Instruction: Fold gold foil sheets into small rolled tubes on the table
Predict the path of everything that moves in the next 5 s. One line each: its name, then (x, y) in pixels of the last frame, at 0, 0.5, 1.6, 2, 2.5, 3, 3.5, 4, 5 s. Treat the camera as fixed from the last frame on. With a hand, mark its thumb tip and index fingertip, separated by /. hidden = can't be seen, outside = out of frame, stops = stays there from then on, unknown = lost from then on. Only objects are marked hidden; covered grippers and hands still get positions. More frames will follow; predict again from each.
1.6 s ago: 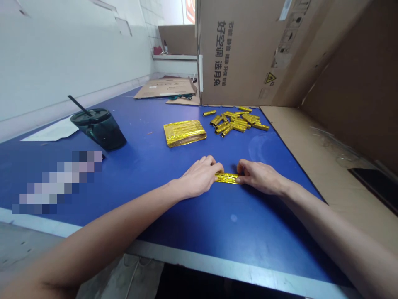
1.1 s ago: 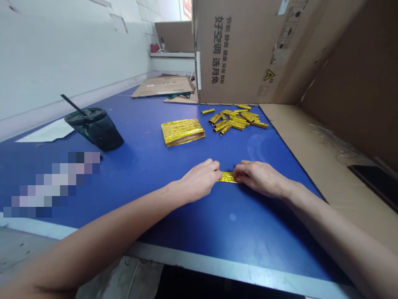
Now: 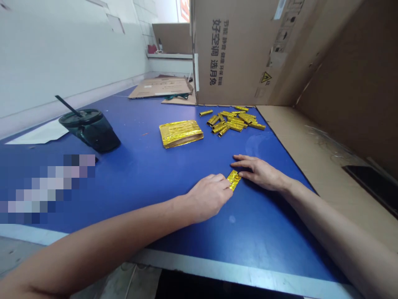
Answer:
left hand: (229, 197)/(227, 198) (233, 207)/(231, 196) (232, 225)/(231, 203) (231, 227)/(232, 204) (231, 229)/(231, 204) (222, 193)/(225, 195) (222, 185)/(227, 187) (218, 184)/(221, 185) (219, 173)/(217, 176)
right hand: (240, 173)/(231, 165) (238, 198)/(224, 184) (234, 196)/(233, 171) (242, 183)/(243, 164) (233, 171)/(239, 151) (242, 183)/(239, 182) (240, 187)/(238, 187) stops

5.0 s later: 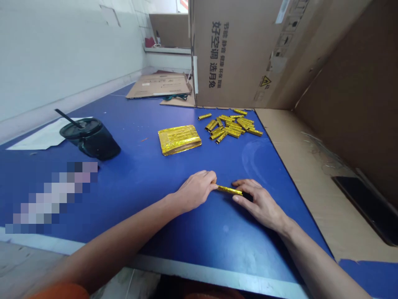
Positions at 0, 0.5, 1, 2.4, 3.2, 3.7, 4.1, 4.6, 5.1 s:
gold foil sheet: (228, 190) (229, 155) (219, 165) (224, 171) (221, 174) (220, 174) (222, 172) (229, 187) (222, 173)
left hand: (215, 184)/(214, 187) (240, 166)/(232, 162) (230, 170)/(226, 169) (223, 168)/(224, 169) (224, 162)/(223, 172) (221, 158)/(219, 169) (216, 163)/(216, 162) (230, 172)/(226, 177) (221, 159)/(218, 167)
right hand: (234, 197)/(232, 196) (237, 166)/(235, 173) (226, 178)/(225, 188) (227, 175)/(227, 186) (222, 180)/(223, 190) (223, 182)/(224, 193) (226, 180)/(225, 171) (225, 178)/(226, 188) (226, 179)/(229, 192)

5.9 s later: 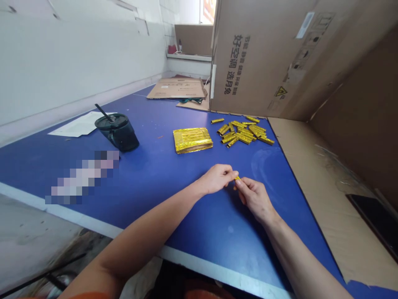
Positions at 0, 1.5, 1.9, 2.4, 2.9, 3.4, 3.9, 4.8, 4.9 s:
gold foil sheet: (237, 179) (231, 172) (237, 184) (229, 174) (239, 186) (241, 185) (265, 170) (241, 183) (241, 183)
left hand: (239, 173)/(232, 181) (235, 164)/(228, 173) (244, 177)/(235, 185) (228, 161)/(222, 168) (247, 190)/(241, 195) (246, 188)/(238, 195) (239, 173)/(233, 183) (244, 183)/(241, 191) (244, 183)/(240, 191)
right hand: (235, 180)/(235, 191) (235, 179)/(235, 192) (236, 180)/(233, 194) (233, 181)/(234, 196) (249, 172)/(252, 186) (245, 174)/(250, 190) (278, 162)/(278, 178) (244, 175)/(241, 191) (244, 175)/(240, 192)

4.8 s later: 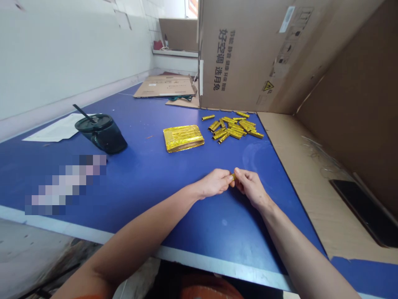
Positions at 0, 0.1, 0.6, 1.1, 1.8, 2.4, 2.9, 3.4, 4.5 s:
gold foil sheet: (233, 177) (232, 178) (229, 176) (224, 170) (220, 165) (220, 164) (227, 171) (227, 164) (231, 177)
left hand: (236, 177)/(233, 185) (235, 177)/(232, 185) (231, 172)/(224, 179) (222, 159)/(221, 165) (234, 170)/(228, 178) (217, 154)/(211, 162) (222, 156)/(220, 159) (220, 156)/(215, 161) (233, 180)/(233, 168)
right hand: (235, 169)/(233, 185) (235, 169)/(232, 186) (234, 169)/(236, 184) (232, 170)/(233, 185) (231, 170)/(231, 184) (233, 169)/(233, 181) (234, 167)/(235, 183) (237, 167)/(239, 171) (241, 167)/(243, 170)

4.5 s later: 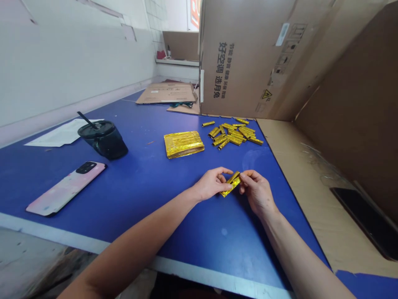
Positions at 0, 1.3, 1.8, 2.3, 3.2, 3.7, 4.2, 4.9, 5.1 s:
gold foil sheet: (231, 184) (241, 197) (227, 163) (229, 167) (231, 171) (232, 179) (230, 184) (230, 187) (233, 185)
left hand: (233, 188)/(233, 175) (233, 187)/(233, 185) (219, 169)/(217, 168) (220, 171)/(219, 171) (220, 162)/(219, 166) (230, 180)/(234, 178) (229, 179)/(232, 184) (232, 185)/(233, 185) (233, 187)/(237, 186)
right hand: (241, 174)/(243, 177) (240, 175)/(241, 179) (251, 167)/(247, 169) (243, 173)/(244, 173) (243, 174)/(243, 173) (243, 173)/(242, 174) (238, 177)/(237, 177) (235, 179)/(240, 179) (237, 177)/(241, 176)

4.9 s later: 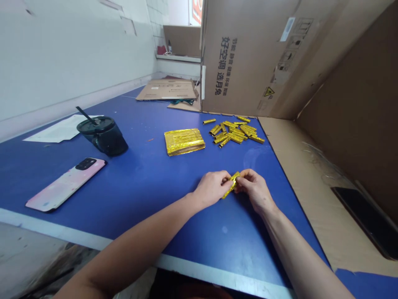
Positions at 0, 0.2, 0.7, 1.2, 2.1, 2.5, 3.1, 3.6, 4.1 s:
gold foil sheet: (231, 185) (233, 183) (236, 182) (237, 182) (236, 178) (237, 181) (237, 180) (237, 178) (234, 178)
left hand: (233, 183)/(234, 184) (234, 185)/(238, 184) (230, 188)/(244, 181) (235, 190)/(246, 182) (231, 187)/(241, 174) (232, 189)/(243, 181) (234, 187)/(245, 181) (231, 182)/(239, 176) (230, 176)/(232, 173)
right hand: (236, 177)/(241, 178) (238, 176)/(242, 175) (243, 173)/(246, 175) (243, 173)/(246, 175) (237, 177)/(239, 172) (237, 177)/(241, 172) (237, 179)/(239, 175) (236, 176)/(237, 177) (239, 176)/(241, 171)

